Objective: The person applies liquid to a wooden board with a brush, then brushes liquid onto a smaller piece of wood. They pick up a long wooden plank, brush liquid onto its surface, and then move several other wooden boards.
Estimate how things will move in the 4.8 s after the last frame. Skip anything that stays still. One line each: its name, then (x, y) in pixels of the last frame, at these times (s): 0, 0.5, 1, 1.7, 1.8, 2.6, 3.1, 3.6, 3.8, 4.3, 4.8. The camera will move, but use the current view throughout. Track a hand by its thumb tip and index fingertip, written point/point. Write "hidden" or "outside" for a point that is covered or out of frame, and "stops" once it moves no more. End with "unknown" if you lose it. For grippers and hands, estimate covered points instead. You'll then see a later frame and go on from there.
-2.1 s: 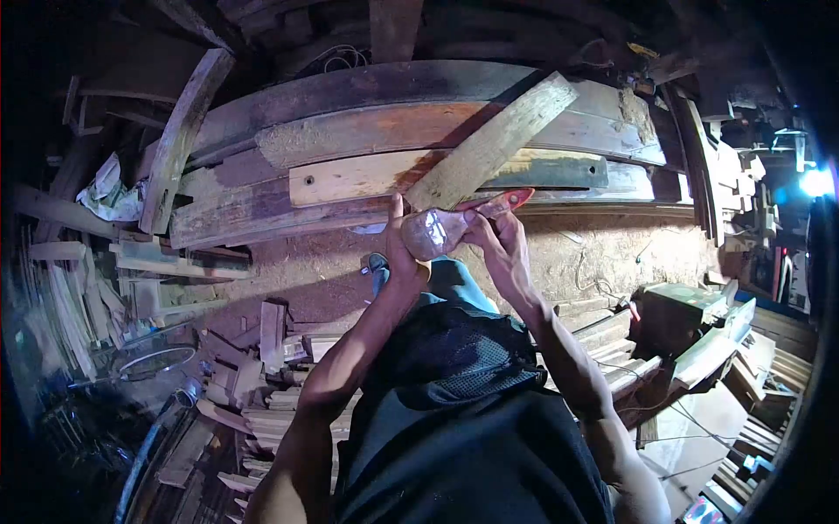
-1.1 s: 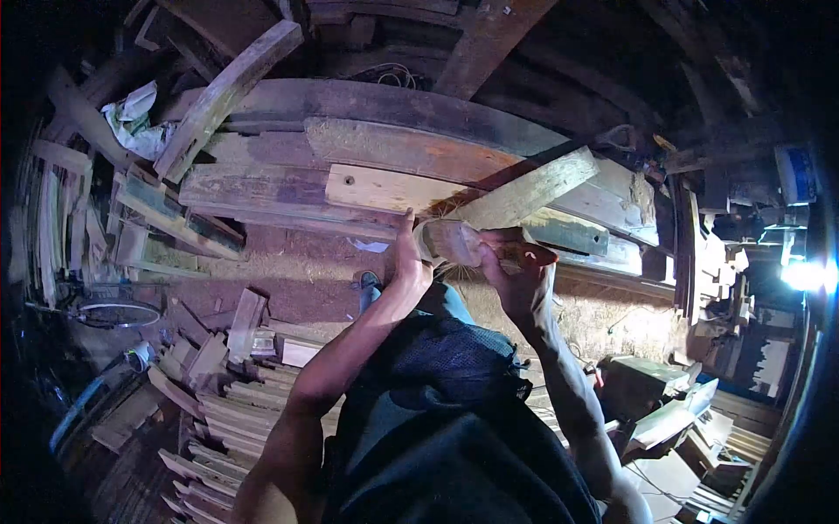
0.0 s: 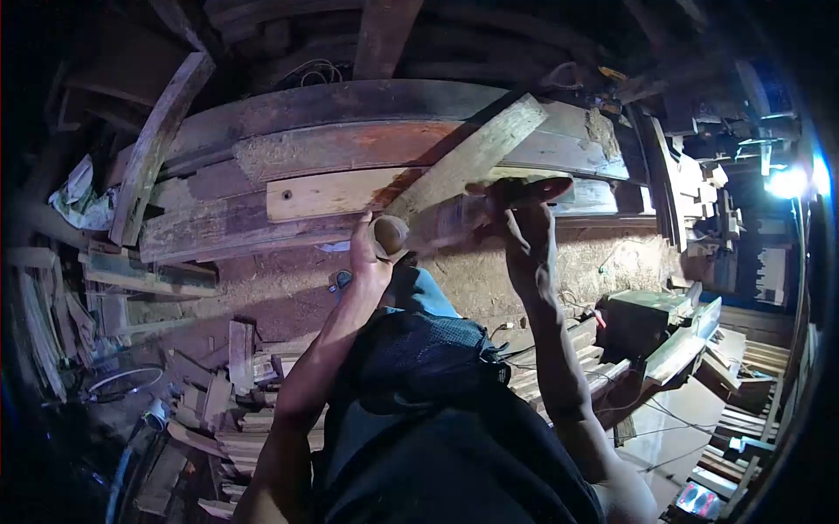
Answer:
paintbrush with red-tipped handle: (488, 210) (412, 233) (390, 235) (465, 217) (491, 196) (530, 124) (451, 160) (449, 165) (419, 180) (524, 137) (505, 156)
small clear jar: (388, 236) (375, 236) (363, 243) (355, 252) (352, 253) (357, 271) (372, 260) (377, 266) (384, 261) (371, 276) (374, 269)
left hand: (366, 212)/(384, 213) (347, 220)/(375, 213) (346, 229)/(367, 218) (330, 235)/(345, 232) (327, 236)/(343, 234) (335, 269)/(345, 250) (352, 249)/(357, 236) (359, 263)/(361, 246) (367, 255)/(368, 238) (352, 270)/(358, 253) (357, 261)/(358, 248)
right hand: (493, 208)/(493, 192) (412, 244)/(429, 226) (379, 242)/(398, 220) (472, 218)/(467, 219) (500, 196)/(490, 194) (526, 129)/(526, 127) (458, 155)/(457, 151) (450, 169)/(448, 165) (423, 183)/(422, 177) (518, 141)/(516, 133) (517, 152)/(507, 150)

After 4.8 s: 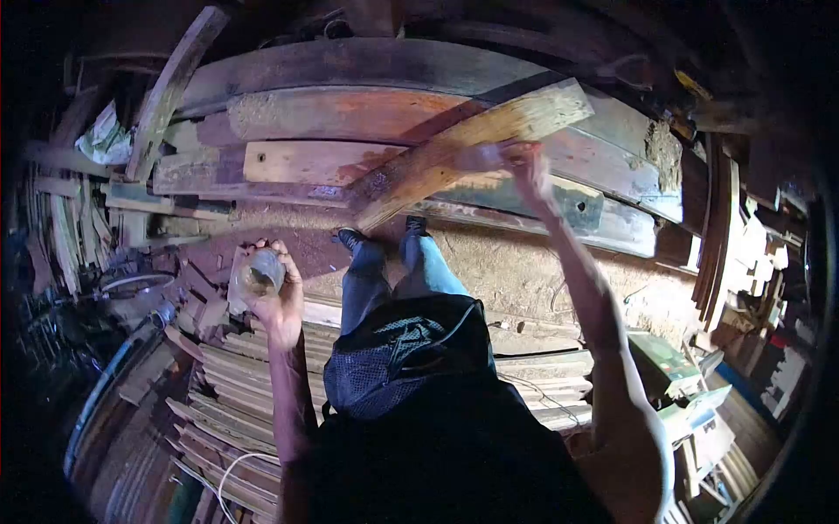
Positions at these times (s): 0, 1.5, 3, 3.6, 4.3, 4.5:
paintbrush with red-tipped handle: (501, 155) (395, 157) (553, 124) (605, 89) (606, 68) (546, 99)
small clear jar: (261, 274) (219, 330) (241, 305) (316, 250) (341, 255) (355, 251)
left hand: (242, 264)/(251, 249) (205, 321)/(208, 308) (224, 297)/(230, 279) (297, 243)/(309, 210) (323, 242)/(327, 214) (341, 245)/(344, 211)
right hand: (518, 152)/(506, 147) (378, 164)/(380, 159) (541, 129)/(543, 126) (595, 87)/(600, 89) (591, 68)/(595, 72) (541, 104)/(543, 97)

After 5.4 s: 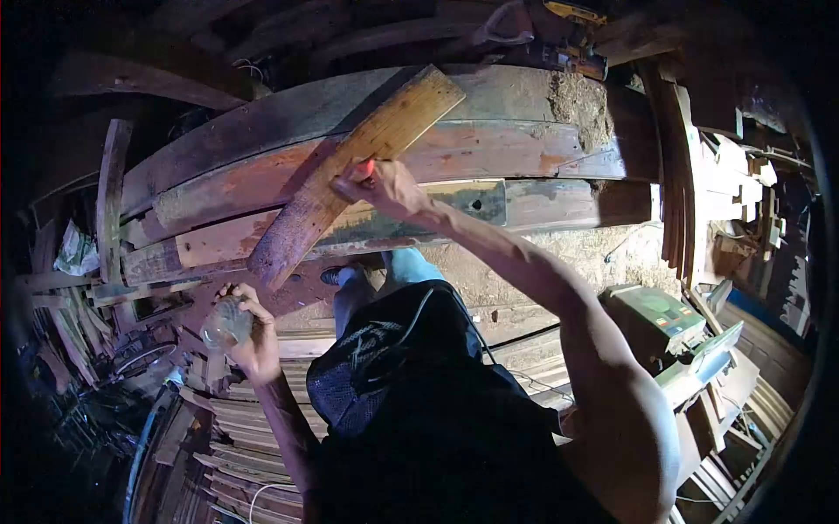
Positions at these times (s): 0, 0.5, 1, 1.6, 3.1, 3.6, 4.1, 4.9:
paintbrush with red-tipped handle: (355, 178) (419, 126) (482, 56) (373, 144) (352, 164) (347, 200) (349, 224) (217, 314)
small clear jar: (228, 324) (232, 324) (226, 334) (221, 358) (224, 380) (202, 368) (187, 368) (195, 348)
pale wooden plank: (357, 160) (357, 160) (357, 160) (357, 160) (339, 204) (330, 219) (319, 226) (301, 230)
left hand: (213, 317)/(216, 296) (218, 316)/(221, 295) (212, 326)/(214, 305) (209, 355)/(206, 335) (208, 373)/(208, 365) (190, 363)/(188, 348) (176, 361)/(180, 348) (180, 337)/(185, 331)
right hand: (358, 179)/(361, 173) (420, 126)/(421, 122) (469, 60)/(475, 60) (370, 149)/(374, 146) (340, 204)/(325, 194) (326, 233)/(312, 220) (315, 236)/(305, 225) (214, 316)/(211, 297)

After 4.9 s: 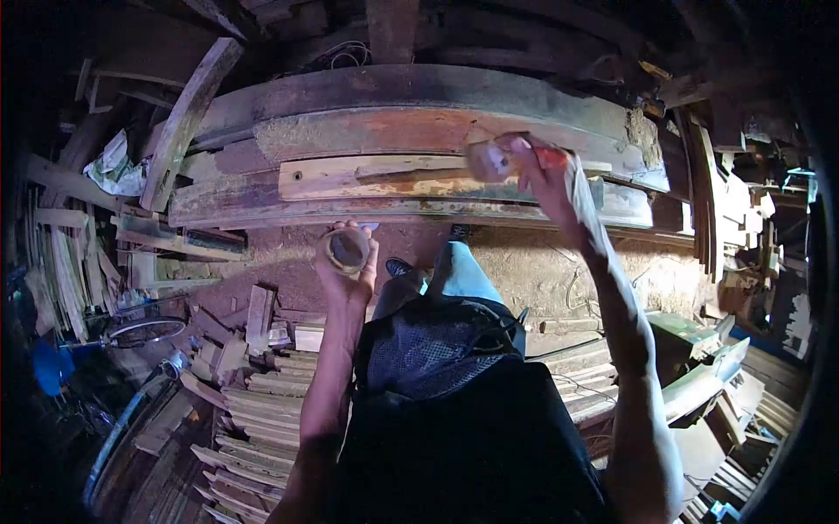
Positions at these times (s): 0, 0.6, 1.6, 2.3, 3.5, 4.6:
paintbrush with red-tipped handle: (514, 159) (398, 151) (515, 176) (399, 160) (599, 162) (533, 144)
small clear jar: (345, 252) (330, 244) (267, 240) (285, 221) (299, 215) (418, 170)
left hand: (327, 232)/(338, 226) (311, 229)/(323, 220) (258, 222)/(269, 218) (280, 201)/(294, 196) (293, 198)/(306, 193) (417, 148)/(427, 145)
right hand: (515, 156)/(510, 143) (399, 149)/(400, 143) (498, 171)/(501, 172) (401, 160)/(406, 155) (597, 166)/(596, 160) (532, 147)/(535, 143)

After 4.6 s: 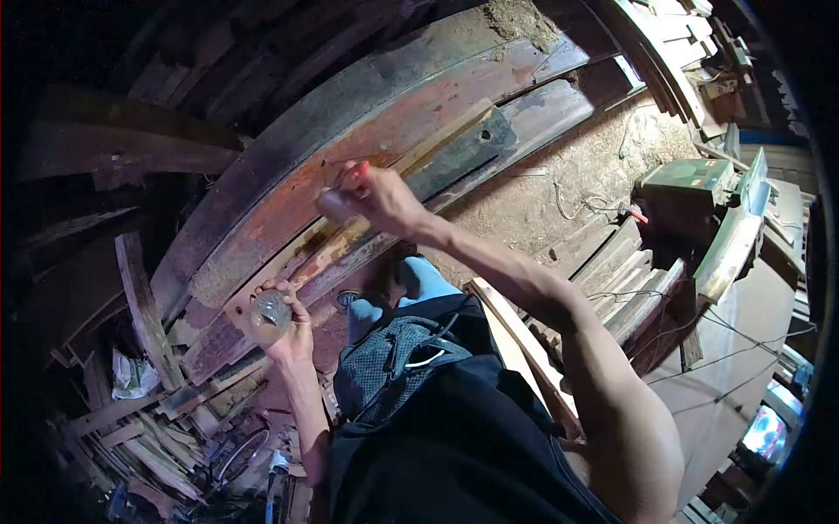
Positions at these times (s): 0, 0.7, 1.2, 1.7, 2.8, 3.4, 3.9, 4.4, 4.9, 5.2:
paintbrush with red-tipped handle: (346, 193) (367, 182) (491, 111) (537, 89) (356, 212) (566, 77) (264, 309) (309, 230) (380, 184) (397, 190)
small clear jar: (267, 316) (279, 310) (282, 314) (273, 319) (268, 323) (262, 350) (248, 390) (244, 408) (248, 399) (254, 394)
pale wooden plank: (389, 179) (389, 179) (389, 179) (389, 179) (364, 186) (388, 182) (388, 182) (388, 182) (366, 205) (369, 202)
left hand: (253, 299)/(259, 288) (267, 290)/(272, 277) (270, 297)/(277, 281) (263, 300)/(268, 287) (257, 306)/(264, 293) (251, 336)/(252, 324) (235, 379)/(235, 371) (233, 403)/(231, 392) (235, 392)/(235, 382) (238, 387)/(240, 376)
right hand: (348, 197)/(348, 189) (379, 191)/(372, 170) (484, 115)/(486, 104) (533, 83)/(535, 83) (355, 228)/(339, 206) (566, 75)/(568, 67) (268, 319)/(253, 310) (306, 239)/(291, 226) (368, 214)/(350, 206) (380, 216)/(364, 207)

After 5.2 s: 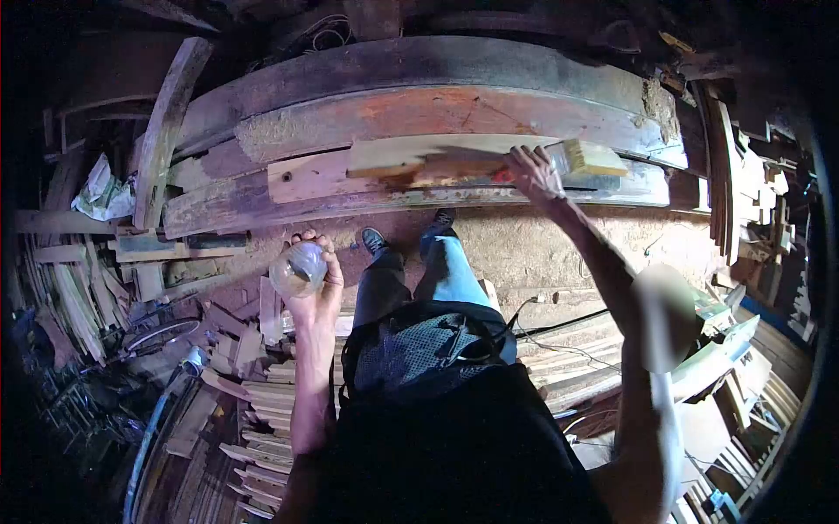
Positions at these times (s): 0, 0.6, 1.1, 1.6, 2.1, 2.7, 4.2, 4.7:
paintbrush with red-tipped handle: (544, 164) (518, 191) (411, 264) (366, 312) (376, 312) (364, 280) (375, 268) (355, 292)
small clear jar: (299, 269) (321, 251) (350, 232) (356, 246) (359, 248) (365, 246) (354, 244) (350, 248)
left hand: (281, 251)/(294, 238) (302, 230)/(318, 222) (323, 213)/(341, 206) (326, 226)/(347, 224) (325, 227)/(351, 228) (336, 220)/(358, 223) (321, 215)/(344, 216) (318, 221)/(350, 220)
right hand: (513, 174)/(507, 157) (507, 197)/(506, 181) (428, 291)/(423, 262) (386, 320)/(366, 305) (393, 322)/(381, 310) (361, 279)/(366, 265) (376, 283)/(374, 260) (357, 303)/(358, 289)

